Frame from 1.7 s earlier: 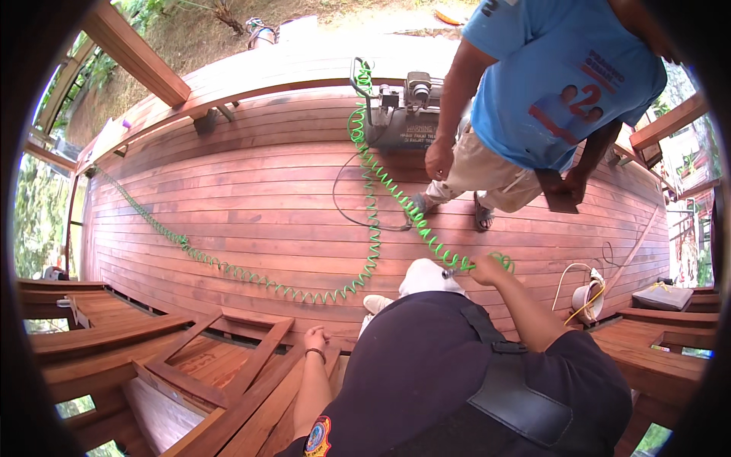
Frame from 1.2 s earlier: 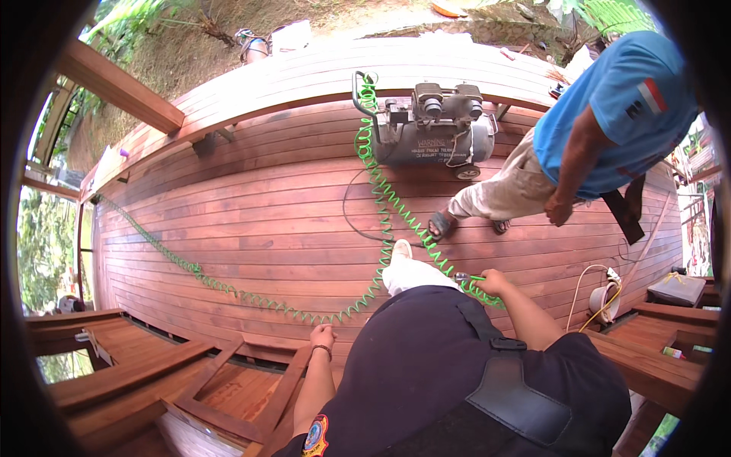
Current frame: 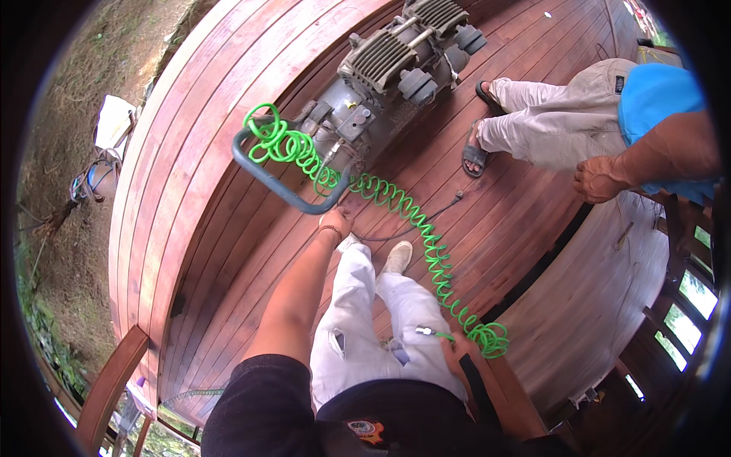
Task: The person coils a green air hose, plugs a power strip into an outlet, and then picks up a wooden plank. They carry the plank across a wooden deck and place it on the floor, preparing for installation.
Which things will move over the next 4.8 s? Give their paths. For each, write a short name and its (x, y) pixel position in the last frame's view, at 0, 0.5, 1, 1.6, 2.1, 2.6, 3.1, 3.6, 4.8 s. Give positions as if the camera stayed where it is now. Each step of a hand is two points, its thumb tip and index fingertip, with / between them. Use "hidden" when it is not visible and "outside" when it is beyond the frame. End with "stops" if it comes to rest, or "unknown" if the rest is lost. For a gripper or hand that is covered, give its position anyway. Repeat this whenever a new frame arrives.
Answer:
green coiled air hose with metal coupler: (413, 215) (413, 210) (452, 234) (376, 177) (376, 177) (352, 229) (308, 272) (272, 306) (290, 323)
long green coiled air hose: (440, 280) (440, 280) (440, 280) (440, 280) (440, 280) (440, 280) (403, 288) (396, 312) (379, 310)
black compressor power cord: (371, 239) (362, 239) (313, 284) (376, 276) (511, 260) (456, 215) stops
left hand: (349, 220)/(345, 211) (375, 208)/(368, 206) (329, 302)/(329, 306) (364, 332)/(376, 328) (316, 202)/(304, 189) (312, 206)/(319, 209) (286, 233)/(291, 225) (244, 268)/(250, 274) (237, 313)/(240, 326)
right hand: (443, 340)/(452, 344) (422, 336)/(430, 335) (594, 291)/(589, 273) (370, 294)/(350, 290) (531, 346)/(535, 337) (357, 254)/(370, 221) (312, 283)/(324, 266) (268, 328)/(278, 319) (275, 306)/(275, 301)

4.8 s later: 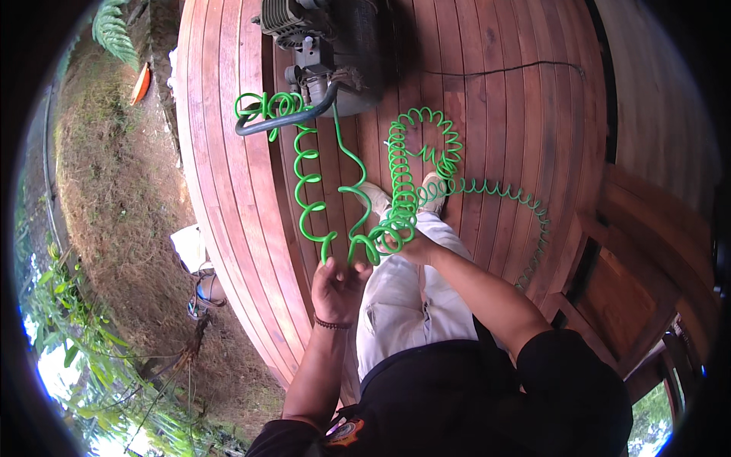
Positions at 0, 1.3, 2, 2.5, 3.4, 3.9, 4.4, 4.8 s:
green coiled air hose with metal coupler: (383, 238) (419, 203) (380, 303) (283, 370) (298, 280) (227, 212) (266, 135) (279, 135)
long green coiled air hose: (485, 187) (501, 195) (519, 170) (499, 126) stops
left hand: (323, 258)/(334, 271) (421, 207)/(418, 194) (325, 268)/(339, 263) (261, 326)/(269, 303) (312, 301)/(310, 290) (241, 254)/(239, 198) (280, 149)/(280, 132) (293, 148)/(286, 138)
right hand: (381, 248)/(382, 245) (454, 345)/(474, 344) (545, 171)/(554, 171) (397, 211)/(397, 191) (292, 142)/(303, 134) (236, 99)/(233, 93) (251, 105)/(262, 101) (274, 79)/(281, 78)

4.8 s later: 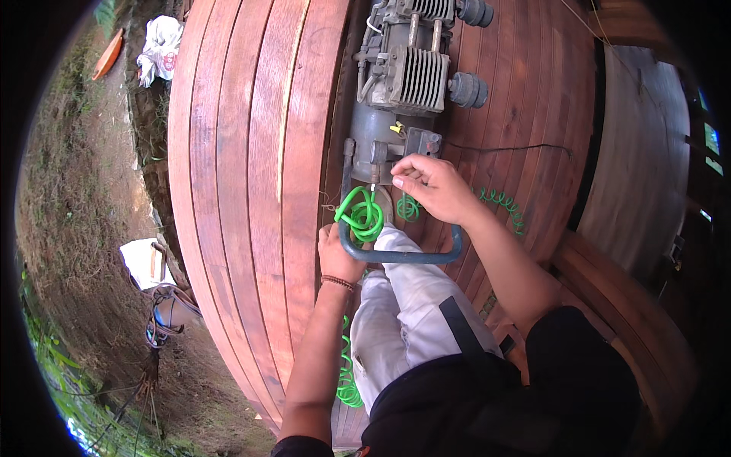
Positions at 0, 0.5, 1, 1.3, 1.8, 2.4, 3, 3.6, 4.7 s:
green coiled air hose with metal coupler: (359, 228) (352, 234) (360, 225) (357, 226) (359, 217) (341, 223) (292, 297) (318, 296) (292, 280)
left hand: (367, 243)/(358, 228) (357, 242)/(344, 216) (369, 249)/(352, 224) (339, 239)/(336, 234) (347, 222)/(346, 214) (334, 223)/(332, 218) (291, 309)/(282, 317) (318, 312)/(308, 318) (294, 300)/(286, 308)
right hand: (397, 182)/(398, 176) (398, 271)/(395, 268) (379, 244)/(379, 227) (362, 248)/(357, 237) (372, 224)/(372, 216) (363, 200)/(361, 188) (365, 223)/(365, 209) (376, 194)/(370, 190) (387, 210)/(383, 200)

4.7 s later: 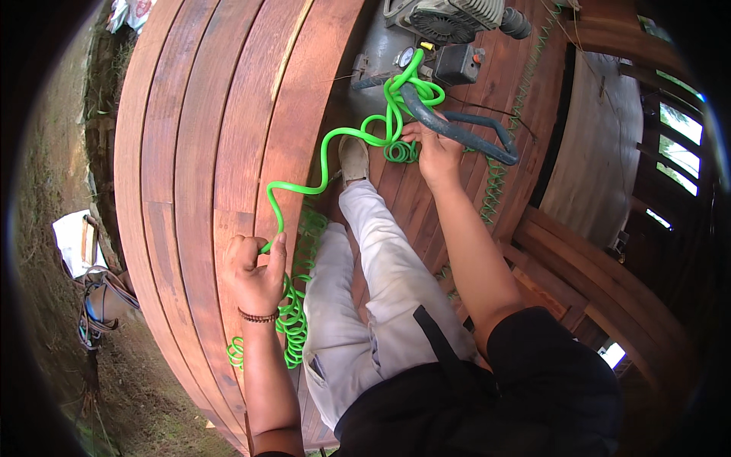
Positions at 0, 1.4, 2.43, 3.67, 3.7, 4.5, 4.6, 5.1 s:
green coiled air hose with metal coupler: (278, 206) (302, 183) (379, 136) (376, 143) (380, 142) (414, 182) (410, 182) (390, 234)
left hand: (279, 238)/(265, 251) (243, 305)/(235, 326) (347, 126)/(342, 127) (362, 107)/(372, 111) (368, 107)/(379, 110) (395, 129)/(416, 128) (426, 147)/(439, 158) (449, 312)/(440, 326)
right hand: (417, 119)/(408, 111) (374, 117)/(375, 109) (449, 124)/(451, 118) (391, 109)/(379, 109) (391, 105)/(376, 103) (487, 301)/(484, 293) (479, 313)/(471, 305) (431, 191)/(423, 199)

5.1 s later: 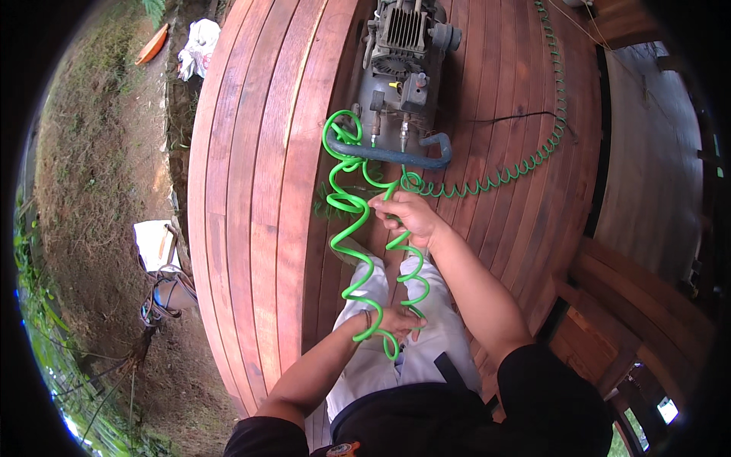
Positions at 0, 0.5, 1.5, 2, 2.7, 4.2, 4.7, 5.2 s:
green coiled air hose with metal coupler: (354, 240) (428, 206) (392, 430) (488, 380) (494, 402) (385, 196) (371, 189) (371, 187)
left hand: (423, 322)/(416, 336) (446, 199)/(450, 205) (429, 433)/(441, 414) (512, 362)/(518, 361) (504, 415)/(515, 398) (326, 203)/(333, 202) (334, 175)/(333, 171) (358, 147)/(361, 142)
right hand: (380, 203)/(379, 211) (488, 400)/(496, 395) (517, 371)/(506, 371) (524, 453)/(520, 444) (599, 327)/(597, 330) (387, 166)/(385, 173) (385, 168)/(383, 178) (423, 196)/(421, 206)

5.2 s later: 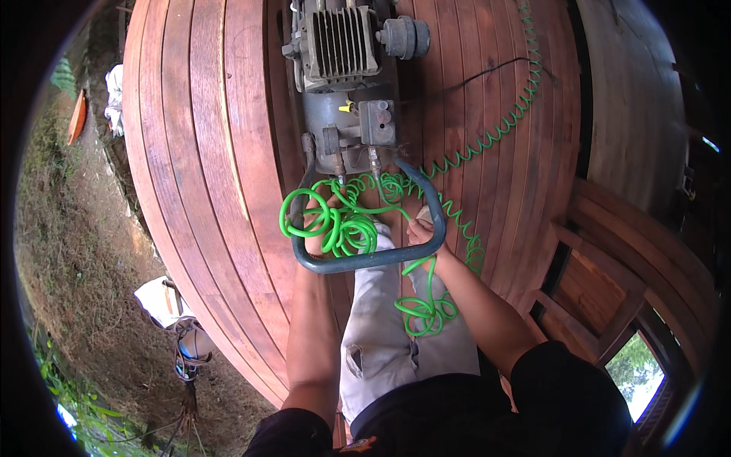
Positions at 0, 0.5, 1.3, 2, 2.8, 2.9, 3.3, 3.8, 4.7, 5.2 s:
green coiled air hose with metal coupler: (354, 231) (349, 230) (359, 231) (472, 242) (497, 373) (492, 382) (426, 437) (413, 350) (285, 194) (285, 194)
left hand: (326, 198)/(326, 182) (312, 217)/(307, 207) (306, 194)/(322, 183) (457, 260)/(456, 261) (512, 441)/(507, 430) (484, 419)/(466, 404) outside outside/(395, 455) (436, 368)/(434, 361) (451, 321)/(449, 317)
right hand: (411, 216)/(411, 228) (436, 241)/(432, 252) (495, 233)/(489, 242) (545, 298)/(547, 300) (528, 330)/(527, 328) (500, 384)/(498, 383) outside (500, 356)/(504, 347) (542, 333)/(543, 328) (569, 286)/(566, 287)

